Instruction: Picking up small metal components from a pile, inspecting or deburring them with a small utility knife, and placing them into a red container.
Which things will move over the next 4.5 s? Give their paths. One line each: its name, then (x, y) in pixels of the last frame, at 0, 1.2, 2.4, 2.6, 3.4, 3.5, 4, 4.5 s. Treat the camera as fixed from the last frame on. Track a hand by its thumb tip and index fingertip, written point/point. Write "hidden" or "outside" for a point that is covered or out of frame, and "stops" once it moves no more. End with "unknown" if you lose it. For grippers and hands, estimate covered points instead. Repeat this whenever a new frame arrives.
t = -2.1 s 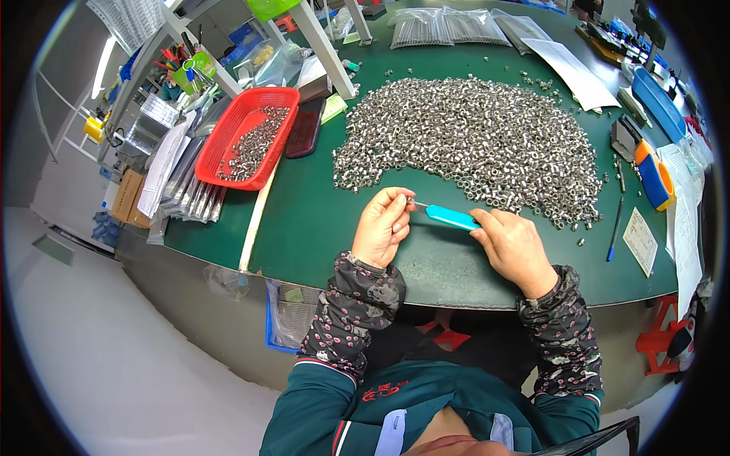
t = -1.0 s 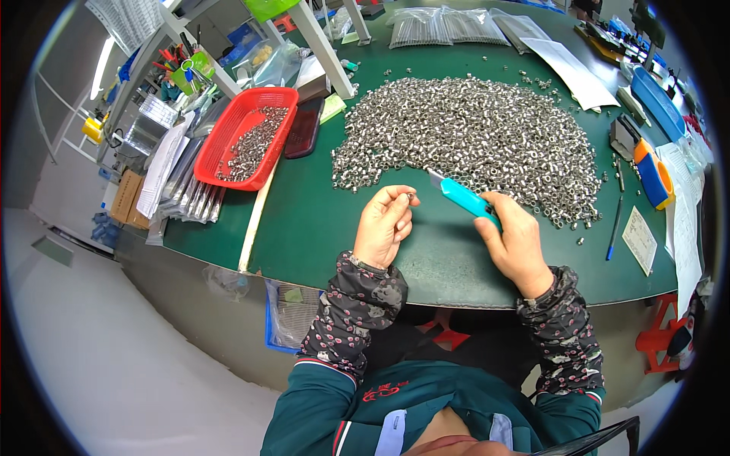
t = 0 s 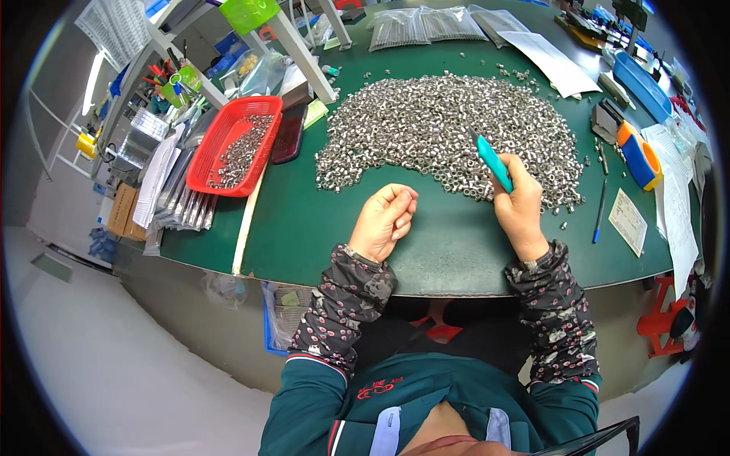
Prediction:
teal utility knife: (494, 163) (478, 174) (439, 203) (437, 206) stops
left hand: (406, 192)/(415, 195) (440, 193)/(436, 189) (383, 190)/(390, 185) (385, 192)/(392, 187) (387, 194)/(395, 191) (386, 194)/(395, 192) (389, 193)/(396, 195) (386, 192)/(394, 199)
right hand: (497, 181)/(495, 163) (502, 186)/(494, 166) (458, 219)/(457, 201) (454, 221)/(452, 203) (455, 221)/(453, 195) stops

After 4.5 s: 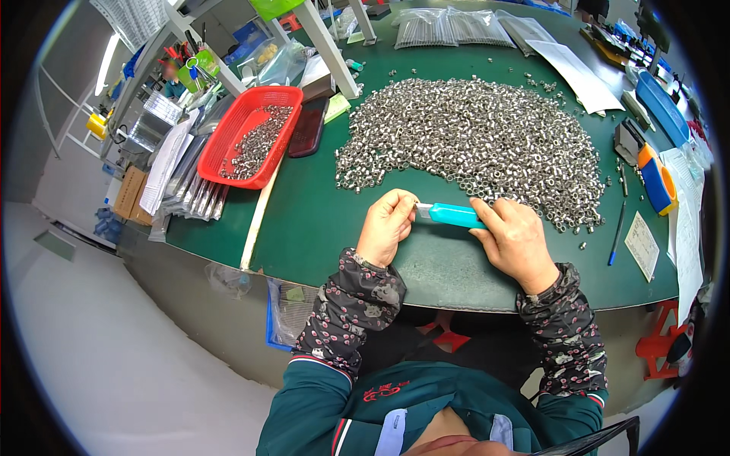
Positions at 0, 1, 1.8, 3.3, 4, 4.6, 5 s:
small metal component: (415, 205) (420, 222) (416, 201) stops
left hand: (408, 195)/(416, 204) (417, 206)/(417, 223) (411, 202)/(414, 193) stops
right hand: (477, 233)/(477, 204) (491, 224)/(482, 197) (478, 232)/(478, 211) (477, 233)/(483, 217) (477, 228)/(485, 214) (476, 229)/(484, 216) (475, 232)/(483, 220)

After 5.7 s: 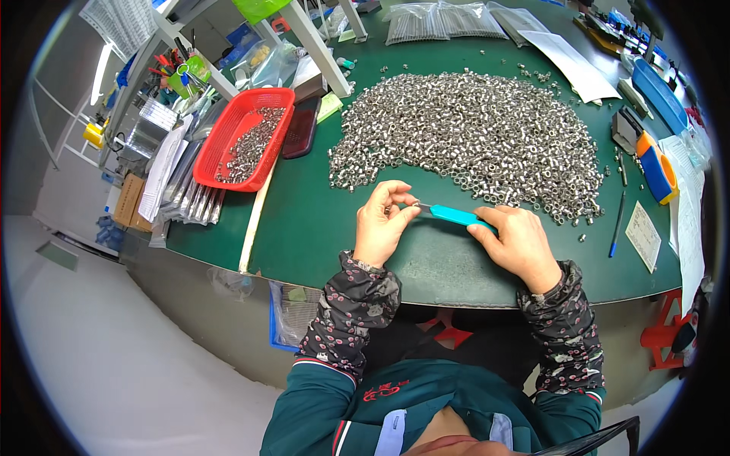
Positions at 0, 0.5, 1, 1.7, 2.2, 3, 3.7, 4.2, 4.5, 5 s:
teal utility knife: (457, 217) (460, 218) (469, 197) (499, 162) (492, 166) (471, 195) (461, 209) stops
small metal component: hidden hidden hidden hidden hidden (404, 191) (414, 196) (414, 200) (416, 204) (414, 196)
left hand: (414, 212)/(406, 189) (416, 211)/(407, 193) (415, 209)/(405, 184) (426, 189)/(424, 197) (471, 201)/(461, 193) (400, 192)/(401, 184) (406, 194)/(419, 189) (407, 194)/(420, 193) (410, 195)/(419, 201) (407, 193)/(415, 192)
right hand: (474, 230)/(483, 224) (477, 231)/(487, 226) (487, 215)/(493, 197) (511, 183)/(521, 168) (507, 187)/(515, 168) (489, 211)/(495, 192) (479, 224)/(486, 207) stops

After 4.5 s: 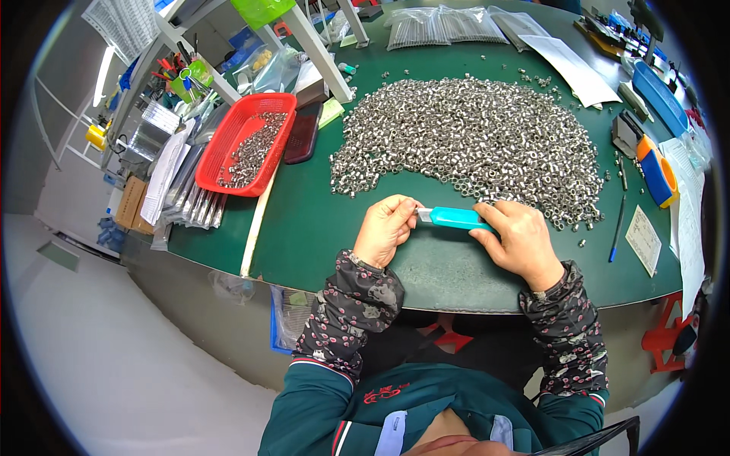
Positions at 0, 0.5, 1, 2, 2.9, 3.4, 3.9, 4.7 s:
left hand: (410, 201)/(419, 207) (407, 200)/(416, 198) (404, 199)/(414, 201) (409, 199)/(417, 207) (409, 198)/(415, 216) (415, 205)/(418, 226) (418, 210)/(423, 225) (408, 205)/(413, 200)
right hand: (477, 233)/(482, 214) (476, 232)/(483, 212) (476, 232)/(482, 216) (474, 233)/(482, 220) (476, 234)/(480, 214) (483, 233)/(482, 206) (488, 227)/(484, 199) (473, 233)/(477, 217)

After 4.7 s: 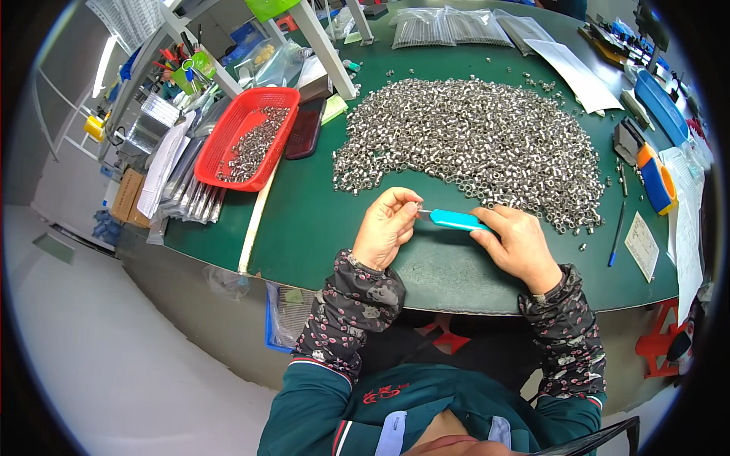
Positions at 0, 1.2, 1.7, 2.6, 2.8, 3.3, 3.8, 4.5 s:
teal utility knife: (457, 220) (458, 216) (459, 216) (457, 219) (459, 214) (474, 230) (481, 202) (474, 210)
small metal component: (419, 206) (417, 207) (416, 207) (415, 210) (413, 207) (417, 204) (406, 196) (404, 199)
left hand: (411, 204)/(416, 199) (409, 202)/(416, 202) (409, 201)/(416, 205) (409, 199)/(417, 210) (405, 197)/(415, 213) (408, 198)/(417, 204) (398, 193)/(409, 191) (396, 194)/(409, 194)
right hand: (475, 234)/(479, 218) (477, 231)/(480, 211) (477, 233)/(480, 211) (477, 235)/(480, 213) (479, 230)/(483, 207) (496, 243)/(501, 222) (497, 218)/(506, 202) (489, 225)/(498, 211)

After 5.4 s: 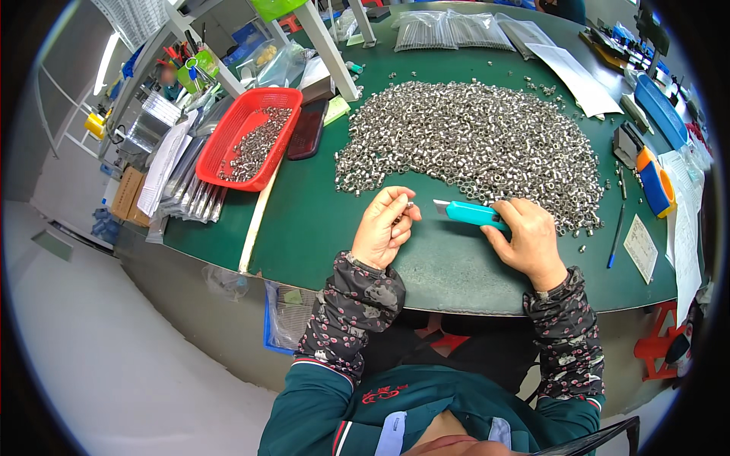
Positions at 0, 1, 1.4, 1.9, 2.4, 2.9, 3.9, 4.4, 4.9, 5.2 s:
teal utility knife: (473, 213) (459, 220) (458, 221) (478, 197) (463, 216) (460, 219) (458, 221) (506, 176) (496, 181) (490, 184)
left hand: (401, 195)/(409, 197) (408, 200)/(414, 204) (410, 201)/(413, 205) (410, 201)/(413, 205) (410, 201)/(415, 195) (414, 202)/(417, 198) (412, 201)/(417, 199) (422, 195)/(427, 196) (464, 199)/(460, 195) (456, 196)/(452, 198)
right hand: (489, 228)/(498, 214) (475, 233)/(484, 227) (474, 234)/(483, 227) (485, 221)/(494, 205) (478, 230)/(486, 215) (475, 234)/(483, 225) (474, 236)/(484, 224) (513, 195)/(524, 179) unknown

